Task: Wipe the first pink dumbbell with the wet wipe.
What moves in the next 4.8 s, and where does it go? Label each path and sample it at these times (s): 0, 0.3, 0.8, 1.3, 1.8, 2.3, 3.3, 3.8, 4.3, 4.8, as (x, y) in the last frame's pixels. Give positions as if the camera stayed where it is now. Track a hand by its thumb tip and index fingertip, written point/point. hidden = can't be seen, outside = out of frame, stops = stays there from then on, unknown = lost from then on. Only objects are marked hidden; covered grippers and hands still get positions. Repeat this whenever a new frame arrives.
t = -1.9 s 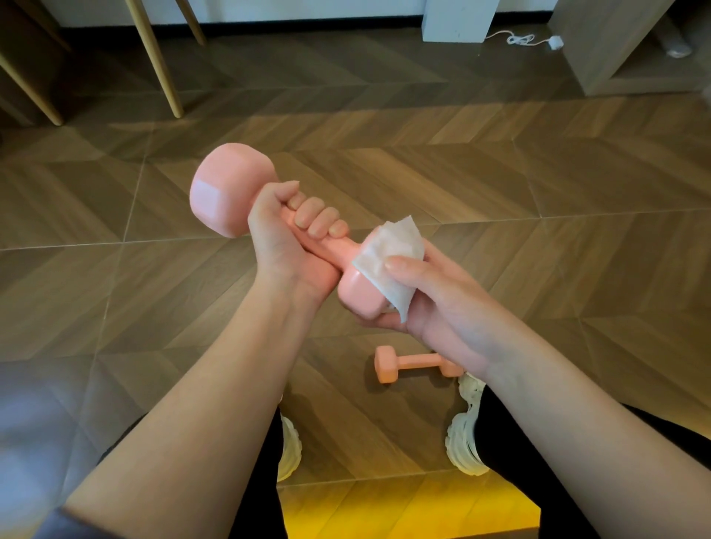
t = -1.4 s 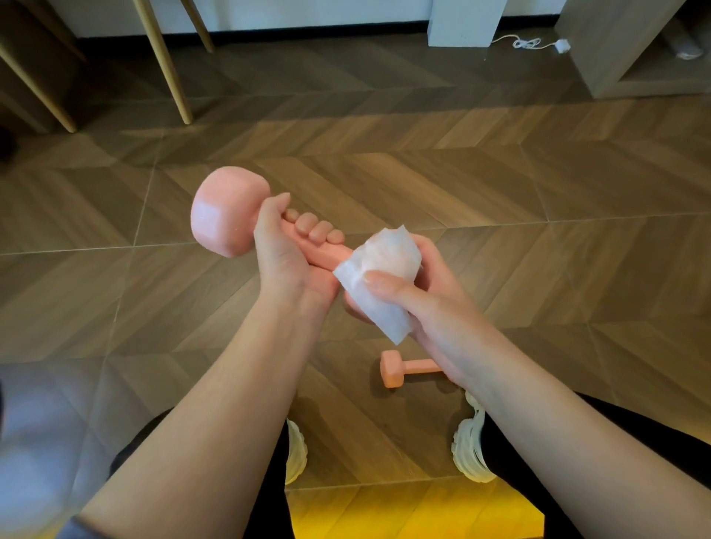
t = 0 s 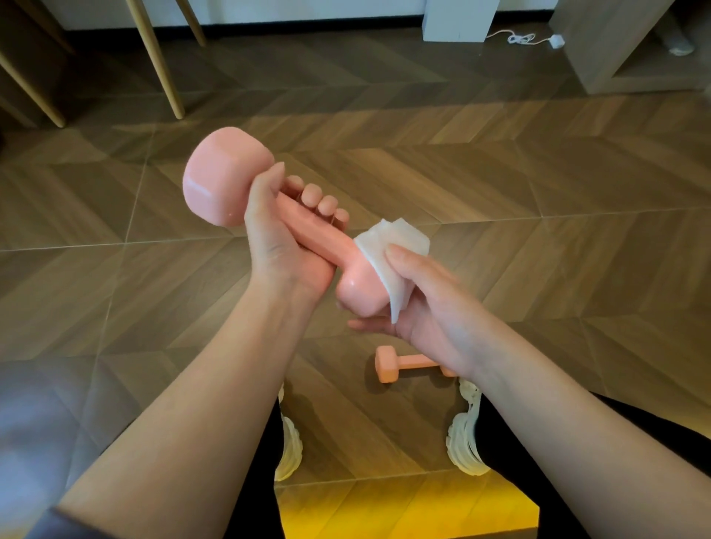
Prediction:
white wet wipe: (390, 253) (386, 258) (383, 259) (392, 255) (378, 264) (386, 267) (383, 260) (376, 263) (391, 260) (385, 256)
left hand: (292, 168)/(296, 194) (304, 180)/(293, 208) (304, 184)/(294, 209) (305, 185)/(295, 209) (296, 187)/(289, 214) (307, 190)/(298, 214) (301, 184)/(292, 214) (299, 187)/(290, 214) (294, 180)/(288, 209) (309, 180)/(297, 210)
right hand: (378, 255)/(356, 242) (370, 248)/(374, 229) (382, 240)/(370, 231) (384, 233)/(373, 233) (369, 263)/(366, 242) (366, 252)/(367, 241) (374, 267)/(362, 238) (368, 272)/(360, 243) (383, 254)/(354, 247) (384, 247)/(373, 236)

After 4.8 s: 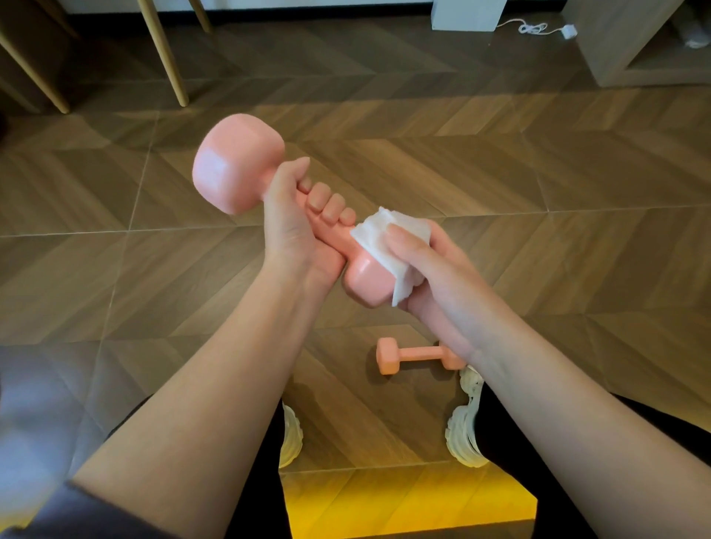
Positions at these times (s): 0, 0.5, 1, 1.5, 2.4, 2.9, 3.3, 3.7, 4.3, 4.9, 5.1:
pink dumbbell: (313, 218) (317, 219) (315, 226) (313, 221) (321, 224) (321, 228) (315, 218) (327, 225) (349, 243) (341, 245) (344, 246)
white wet wipe: (390, 246) (400, 242) (391, 246) (389, 247) (392, 255) (389, 260) (403, 258) (387, 281) (398, 306) stops
left hand: (313, 167)/(301, 197) (317, 170)/(304, 198) (313, 170)/(303, 202) (315, 174)/(301, 201) (321, 166)/(312, 195) (321, 168)/(313, 198) (311, 157)/(309, 189) (350, 175)/(333, 204) (387, 204)/(364, 228) (377, 200)/(350, 220) (378, 193)/(360, 214)
right hand: (389, 235)/(377, 225) (398, 229)/(379, 223) (382, 237)/(372, 226) (377, 231)/(371, 221) (384, 253)/(363, 240) (378, 255)/(371, 243) (396, 251)/(359, 252) (373, 271)/(358, 273) (371, 287)/(357, 287) (369, 292)/(354, 290) (368, 295)/(354, 289)

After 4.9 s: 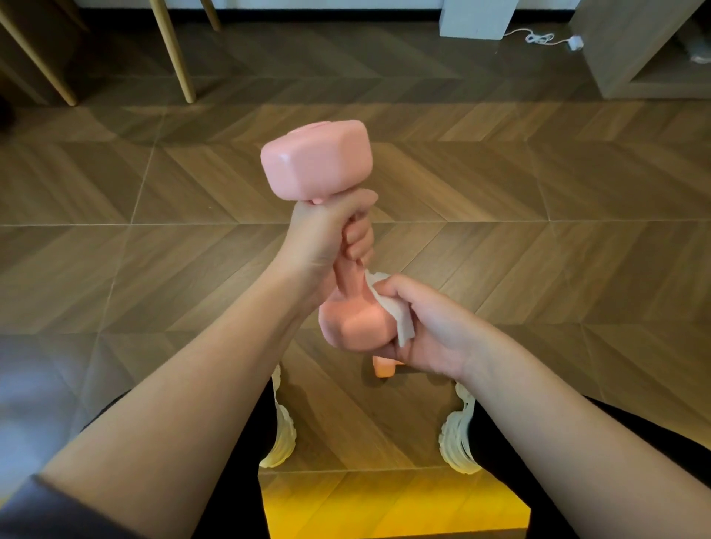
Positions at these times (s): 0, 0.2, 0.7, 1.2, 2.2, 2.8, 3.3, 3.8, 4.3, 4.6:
pink dumbbell: (339, 244) (342, 247) (343, 246) (348, 240) (352, 249) (361, 243) (363, 239) (352, 239) (360, 245) (363, 236)
left hand: (377, 201)/(349, 220) (378, 195)/(359, 214) (386, 184)/(365, 205) (336, 137)/(375, 201) (309, 140)/(409, 189) (332, 148)/(407, 200) (317, 147)/(396, 203) (293, 140)/(391, 208) (312, 143)/(412, 213) (380, 161)/(390, 212)
right hand: (366, 293)/(351, 290) (365, 296)/(351, 290) (367, 295)/(352, 291) (365, 297)/(346, 291) (363, 292)/(347, 290) (367, 281)/(359, 288) (376, 282)/(367, 289) (365, 277)/(357, 292) (366, 285)/(359, 297) (367, 294)/(364, 298)

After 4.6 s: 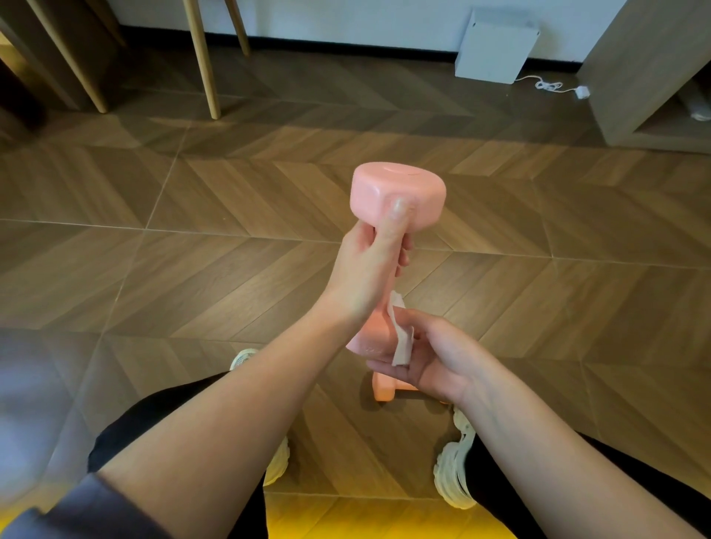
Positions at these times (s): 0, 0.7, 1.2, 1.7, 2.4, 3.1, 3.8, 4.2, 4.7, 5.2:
pink dumbbell: (386, 264) (385, 267) (389, 271) (386, 271) (389, 265) (394, 277) (366, 312) (375, 322) (369, 332) (381, 338)
white wet wipe: (401, 332) (401, 326) (409, 329) (397, 331) (399, 330) (403, 327) (460, 278) (448, 246) (440, 260) (449, 261)
left hand: (409, 199)/(410, 243) (381, 186)/(415, 255) (365, 183)/(431, 245) (350, 178)/(432, 234) (412, 200)/(415, 244) (380, 190)/(440, 245) (388, 231)/(390, 306) (419, 259)/(389, 325) (423, 279)/(392, 339) (427, 261)/(393, 332)
right hand: (380, 318)/(375, 321) (383, 304)/(374, 308) (384, 304)/(370, 314) (380, 307)/(374, 317) (385, 312)/(373, 311) (378, 297)/(364, 331) (451, 273)/(450, 274) (454, 260)/(431, 272) (446, 266)/(429, 284) (458, 269)/(439, 283)

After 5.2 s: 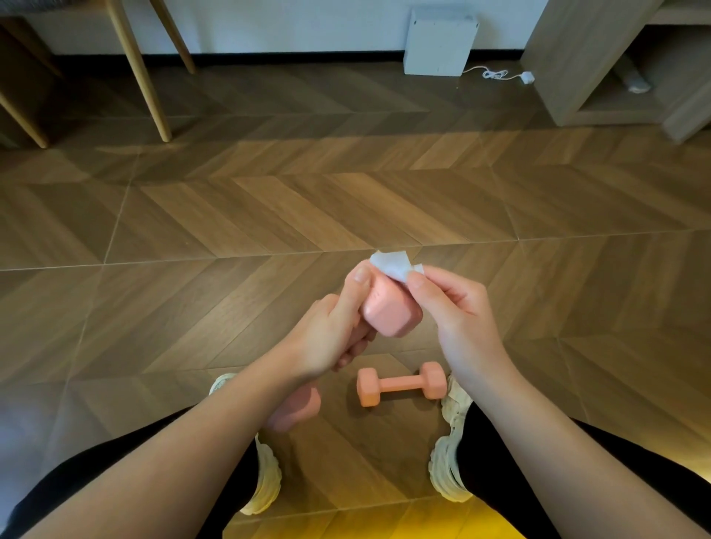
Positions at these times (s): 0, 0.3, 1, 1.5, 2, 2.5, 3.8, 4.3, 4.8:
pink dumbbell: (339, 350) (341, 352) (345, 346) (340, 337) (339, 332) (346, 344) (336, 340) (298, 325) (303, 325)
white wet wipe: (393, 264) (394, 259) (385, 265) (402, 262) (410, 256) (404, 259) (394, 251) (364, 295) (373, 321)
left hand: (371, 267)/(356, 340) (371, 262)/(370, 343) (353, 251)/(381, 330) (332, 239)/(366, 321) (330, 241)/(364, 327) (358, 257)/(383, 337) (378, 263)/(367, 334) (387, 321)/(335, 329) (386, 348)/(342, 323)
right hand: (405, 270)/(384, 288) (404, 266)/(384, 284) (402, 265)/(392, 265) (419, 273)/(390, 258) (423, 265)/(394, 258) (421, 267)/(391, 265) (409, 262)/(382, 267) (384, 286)/(360, 302) (359, 317)/(354, 305)

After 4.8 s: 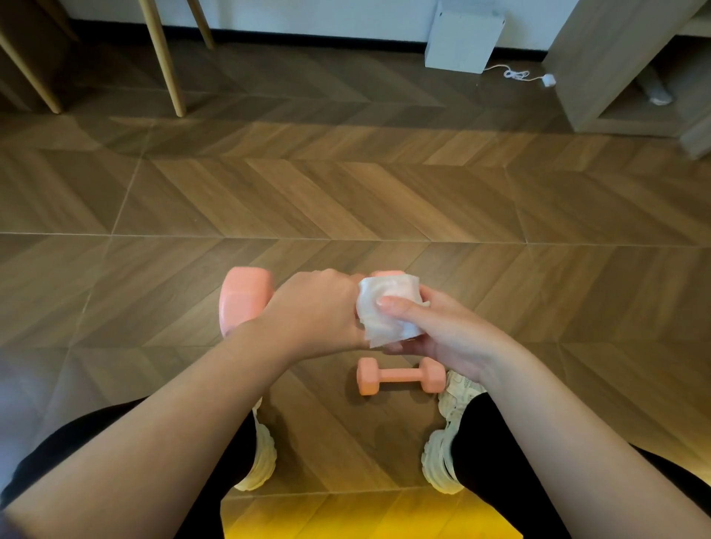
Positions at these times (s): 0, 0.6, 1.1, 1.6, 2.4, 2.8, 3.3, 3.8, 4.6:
pink dumbbell: (319, 306) (314, 300) (355, 213) (292, 247) (295, 242) (293, 232) (323, 249) (296, 235) (293, 232)
white wet wipe: (388, 308) (387, 298) (433, 231) (356, 284) (372, 286) (370, 297) (374, 322) (367, 280) (375, 270)
left hand: (400, 334)/(357, 307) (392, 359)/(343, 315) (380, 261)/(353, 254) (294, 200)/(290, 230) (305, 200)/(289, 224) (305, 192)/(287, 216) (348, 216)/(327, 236) (310, 196)/(293, 219) (309, 195)/(293, 219)
right hand: (376, 302)/(369, 291) (384, 290)/(361, 292) (431, 230)/(398, 238) (339, 299)/(358, 255) (360, 279)/(347, 254) (366, 321)/(355, 257) (373, 337)/(352, 293) (353, 284)/(338, 274) (358, 250)/(346, 257)

